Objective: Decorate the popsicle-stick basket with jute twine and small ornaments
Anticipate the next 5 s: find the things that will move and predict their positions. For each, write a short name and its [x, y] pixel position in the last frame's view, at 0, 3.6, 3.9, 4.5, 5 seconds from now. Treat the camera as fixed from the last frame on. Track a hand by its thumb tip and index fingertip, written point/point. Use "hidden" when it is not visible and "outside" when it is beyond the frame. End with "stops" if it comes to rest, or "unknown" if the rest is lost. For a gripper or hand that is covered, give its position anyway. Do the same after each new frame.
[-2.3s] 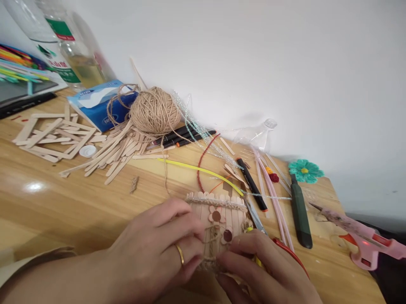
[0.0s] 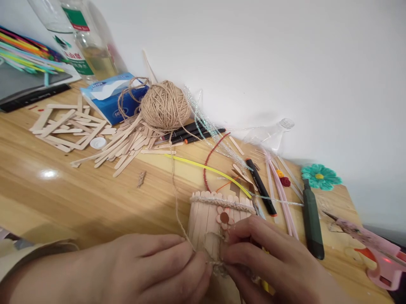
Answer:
jute twine strand: [204, 251] [214, 241] [213, 240] [214, 246] [216, 250]
left hand: [192, 293]/[207, 274] [207, 268]/[206, 266] [208, 259]/[207, 252] [211, 255]/[209, 249] [210, 255]/[209, 252]

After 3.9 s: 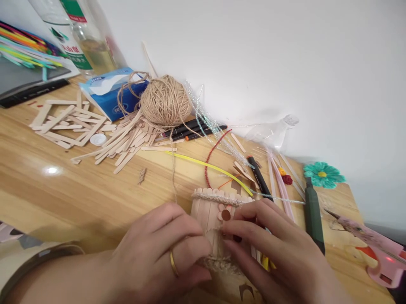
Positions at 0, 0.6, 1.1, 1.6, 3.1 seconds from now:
jute twine strand: [214, 237] [215, 244] [217, 248] [217, 251] [221, 241]
left hand: [209, 257]/[208, 249] [212, 253]/[210, 247] [212, 252]/[210, 249] [196, 260]/[213, 262] [208, 227]/[215, 245]
right hand: [232, 235]/[220, 236] [236, 232]/[224, 250] [234, 249]/[222, 267] [234, 251]/[224, 273] [234, 237]/[225, 251]

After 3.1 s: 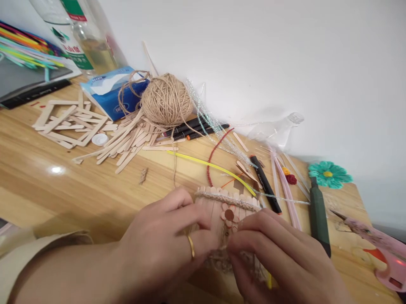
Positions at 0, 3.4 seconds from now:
jute twine strand: [223, 243] [222, 233]
left hand: [210, 229]/[218, 247] [203, 229]/[215, 236]
right hand: [236, 240]/[228, 253] [246, 237]/[235, 248]

